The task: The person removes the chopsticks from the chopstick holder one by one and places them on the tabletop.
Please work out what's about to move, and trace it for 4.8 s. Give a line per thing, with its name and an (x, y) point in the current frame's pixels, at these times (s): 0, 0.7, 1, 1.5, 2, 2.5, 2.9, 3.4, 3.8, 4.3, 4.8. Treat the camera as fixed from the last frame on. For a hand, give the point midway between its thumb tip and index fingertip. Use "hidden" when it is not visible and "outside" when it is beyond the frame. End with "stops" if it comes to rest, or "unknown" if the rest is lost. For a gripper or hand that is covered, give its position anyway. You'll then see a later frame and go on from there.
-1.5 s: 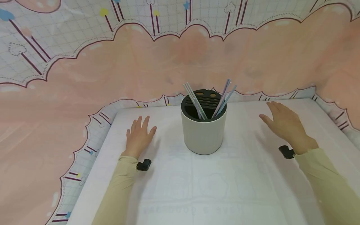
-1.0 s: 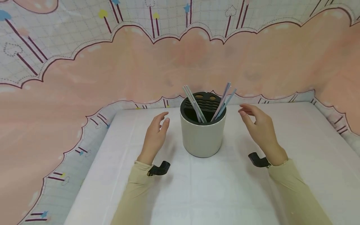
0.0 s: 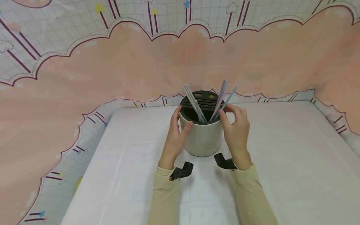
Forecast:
light blue chopstick: (226, 104) (231, 103) (247, 106) (274, 105) (268, 104) (252, 125) (243, 133) (248, 145) stops
right hand: (218, 108) (221, 105) (237, 105) (273, 100) (264, 99) (248, 112) (240, 123) (242, 134) (244, 135) (247, 118) (240, 102)

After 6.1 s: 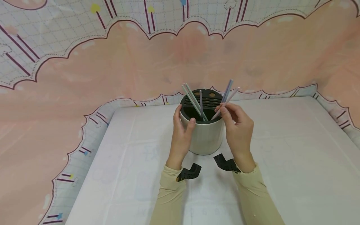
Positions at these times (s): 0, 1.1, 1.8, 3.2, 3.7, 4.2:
pink chopstick: (226, 104) (277, 100) (257, 116) (239, 143) stops
right hand: (217, 107) (273, 98) (258, 105) (236, 129) (238, 114) (235, 102)

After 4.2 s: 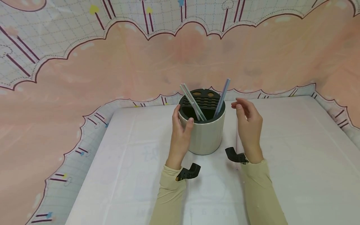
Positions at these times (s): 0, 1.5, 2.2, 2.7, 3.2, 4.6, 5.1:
light blue chopstick: (223, 98) (226, 100) (251, 100) (276, 99) (268, 101) (252, 134) (253, 137)
right hand: (233, 102) (213, 107) (238, 100) (270, 97) (267, 96) (247, 128) (247, 129)

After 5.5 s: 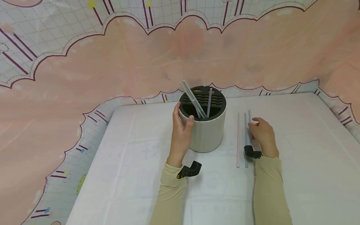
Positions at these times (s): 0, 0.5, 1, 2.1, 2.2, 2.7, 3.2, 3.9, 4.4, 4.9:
purple chopstick: (209, 103) (209, 103) (209, 103) (209, 102) (209, 102) (225, 96) (256, 92) (300, 90) (260, 103) (242, 123)
right hand: (248, 120) (248, 104) (239, 98) (203, 115) (203, 116) (210, 107) (235, 96) (280, 92) (250, 101) (236, 115)

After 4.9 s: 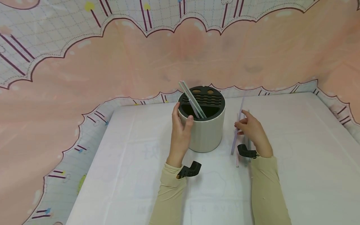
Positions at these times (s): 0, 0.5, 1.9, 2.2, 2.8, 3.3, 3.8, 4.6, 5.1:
purple chopstick: (238, 125) (236, 132) (240, 133) stops
purple chopstick: (195, 108) (195, 108) (195, 108) (195, 108) (195, 108) (195, 107) (211, 104) (264, 99) (290, 99)
right hand: (235, 116) (232, 125) (232, 107) (232, 103) (201, 110) (195, 118) (201, 117) (241, 98) (267, 97)

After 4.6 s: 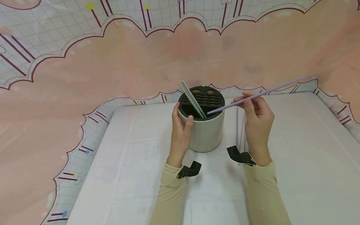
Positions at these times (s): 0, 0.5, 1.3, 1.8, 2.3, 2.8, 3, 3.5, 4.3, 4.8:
purple chopstick: (260, 94) (286, 94) (267, 103) (259, 128) (253, 139) (255, 134) (254, 139) stops
right hand: (240, 96) (265, 95) (260, 103) (253, 124) (249, 130) (250, 126) (251, 120) (246, 101) (200, 108) (193, 112)

